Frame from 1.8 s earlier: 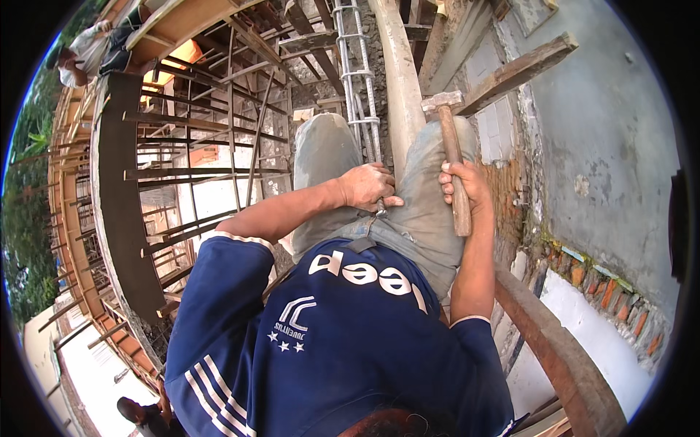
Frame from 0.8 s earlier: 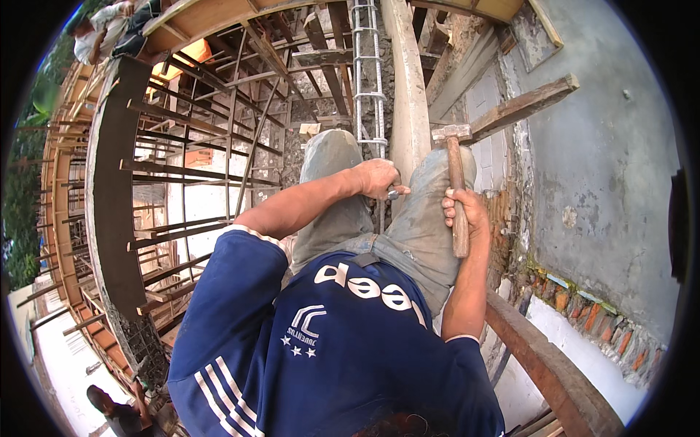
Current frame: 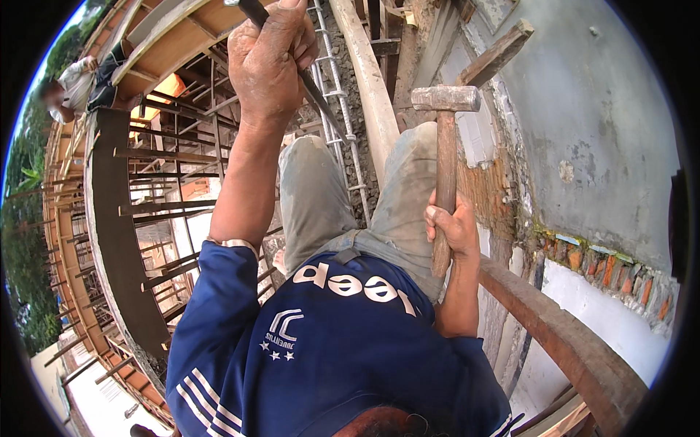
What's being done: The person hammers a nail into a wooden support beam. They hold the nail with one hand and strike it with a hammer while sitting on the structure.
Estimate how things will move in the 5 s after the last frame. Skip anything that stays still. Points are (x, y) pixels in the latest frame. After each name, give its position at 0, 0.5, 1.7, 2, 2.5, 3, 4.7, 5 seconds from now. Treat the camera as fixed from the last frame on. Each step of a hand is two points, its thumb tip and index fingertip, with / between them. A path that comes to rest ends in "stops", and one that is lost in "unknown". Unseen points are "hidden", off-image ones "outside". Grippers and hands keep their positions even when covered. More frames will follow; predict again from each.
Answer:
wooden-handled hammer: (446, 169) (458, 197) (418, 116) hidden (428, 170) (433, 165) hidden (429, 162)
steel chisel: (301, 72) (349, 51) (367, 83) (370, 71) (345, 92) (361, 43) (347, 103) (376, 95)
left hand: outside/(280, 47) (370, 27)/(362, 49) (389, 78)/(380, 86) (393, 65)/(376, 80) (370, 84)/(351, 96) outside/(369, 14) (371, 90)/(359, 109) (390, 86)/(376, 103)
right hand: (429, 209)/(432, 205) (438, 226)/(443, 220) (409, 138)/(416, 128) (591, 22)/(596, 18) (422, 186)/(429, 182) (423, 175)/(426, 175) unknown

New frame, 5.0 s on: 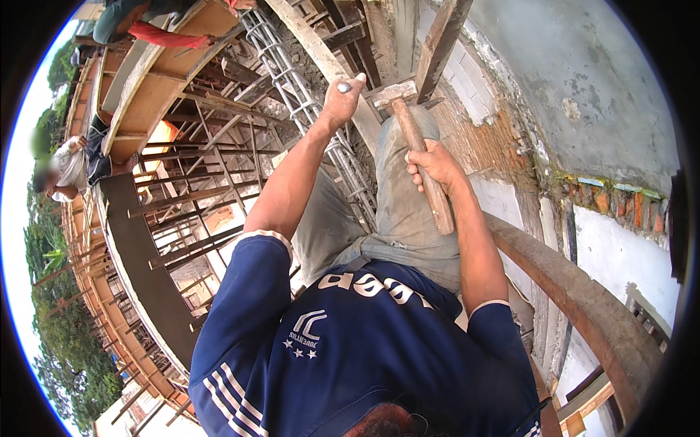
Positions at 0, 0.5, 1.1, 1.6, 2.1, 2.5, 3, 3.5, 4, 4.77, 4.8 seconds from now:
wooden-handled hammer: (418, 147) (422, 145) (419, 143) (425, 145) (425, 140) stops
steel chisel: (345, 93) (289, 110) (169, 237) (243, 188) (261, 163) (262, 163) (261, 154) (270, 131) (269, 171) (281, 162) (279, 170)
left hand: (354, 79)/(348, 101) (302, 77)/(304, 110) (88, 228)/(126, 214) (207, 190)/(231, 186) (250, 158)/(268, 162) (246, 159)/(267, 161) (245, 148)/(264, 151) (261, 126)/(270, 130) (229, 166)/(233, 162) (248, 158)/(261, 154) (245, 167)/(253, 162)
right hand: (405, 156)/(408, 155) (412, 153)/(415, 153) (416, 156)/(421, 158) (424, 159)/(428, 162) (428, 156)/(433, 156) stops

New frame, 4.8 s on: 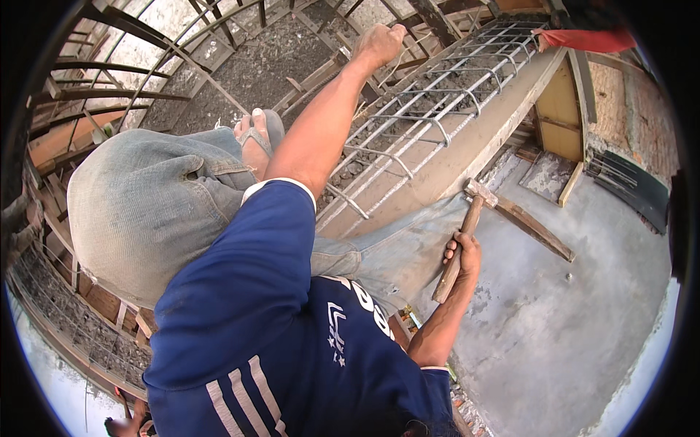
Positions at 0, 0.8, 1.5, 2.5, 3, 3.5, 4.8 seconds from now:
wooden-handled hammer: (467, 229) (465, 234) (477, 239) hidden (397, 1) hidden (472, 223)
steel chisel: (389, 60) (394, 49) (399, 31) (398, 36) (393, 34) (400, 43) (336, 90)
left hand: (399, 21)/(395, 26) outside outside/(394, 12) (404, 9)/(409, 34) (399, 13)/(402, 26) (404, 17)/(407, 35) (296, 73)/(317, 77)
right hand: (458, 232)/(457, 233) (458, 230)/(456, 232) (463, 246)/(466, 247) unknown

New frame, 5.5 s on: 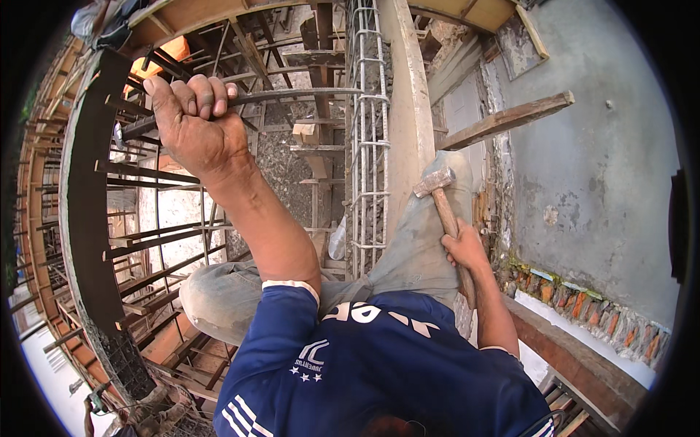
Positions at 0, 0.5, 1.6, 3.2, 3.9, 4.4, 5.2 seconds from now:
wooden-handled hammer: (451, 227) (446, 222) (626, 213) (661, 136) hidden (456, 186) (455, 181)
steel chisel: (241, 101) (411, 64) (418, 90) (414, 82) (414, 85) (407, 104) (394, 75)
left hand: (151, 82)/(191, 110) (432, 45)/(424, 63) (441, 89)/(421, 101) (429, 77)/(416, 91) (423, 77)/(410, 92) (426, 94)/(411, 107) (415, 67)/(405, 85)
right hand: (446, 237)/(449, 233) (440, 235)/(442, 230) (594, 224)/(599, 204) (639, 118)/(633, 109) (637, 86)/(628, 72) (446, 202)/(447, 201) (444, 194)/(445, 196)

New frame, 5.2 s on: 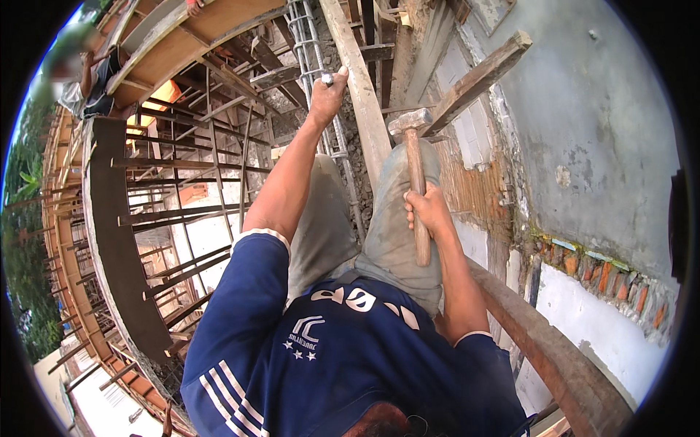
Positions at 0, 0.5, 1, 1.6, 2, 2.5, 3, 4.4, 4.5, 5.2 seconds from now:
wooden-handled hammer: (417, 177) (553, 33) (562, 22) (451, 6) (378, 133) (426, 174) stops
steel chisel: (328, 85) (335, 90) (337, 90) (338, 94) (333, 75) (328, 53) (344, 48) (343, 139) (343, 142) (356, 126)
left hand: (346, 69)/(343, 90) (344, 76)/(338, 94) (354, 79)/(348, 97) (360, 82)/(352, 98) (360, 90)/(358, 90) (323, 29)/(326, 49) (350, 29)/(352, 44) (351, 123)/(341, 146) (349, 124)/(340, 145) (368, 110)/(355, 127)
right hand: (406, 194)/(409, 195) (397, 58)/(408, 33) outside (432, 52)/(439, 64) (376, 156)/(382, 152) (414, 196)/(416, 199) (418, 189)/(418, 194) (415, 183)/(416, 186) stops

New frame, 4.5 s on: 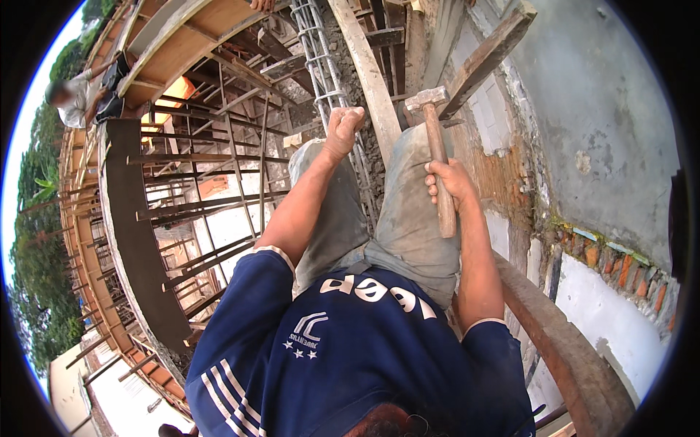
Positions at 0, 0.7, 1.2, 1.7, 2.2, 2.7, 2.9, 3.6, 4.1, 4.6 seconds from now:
wooden-handled hammer: (437, 151) (438, 150) (438, 150) (447, 151) (455, 146) (465, 158) (460, 150) (439, 150) (365, 134) (267, 134)
steel chisel: (351, 125) (365, 108) (355, 105) (278, 143) (172, 238) (222, 125) (270, 138) (285, 149) (286, 131) (304, 120)
left hand: (356, 106)/(349, 128) (376, 91)/(364, 109) (359, 82)/(352, 108) (196, 127)/(241, 148) (125, 203)/(169, 211) (192, 89)/(217, 98) (239, 105)/(257, 120) (248, 131)/(266, 137) (273, 118)/(293, 123) (293, 115)/(300, 117)
right hand: (428, 166)/(429, 169) (427, 164)/(428, 168) (427, 165)/(428, 169) (437, 162)/(438, 166) (450, 156)/(451, 160) (454, 157)/(457, 161) (454, 158)/(456, 161) (436, 176)/(442, 174) (358, 149)/(363, 129) (276, 140)/(277, 126)

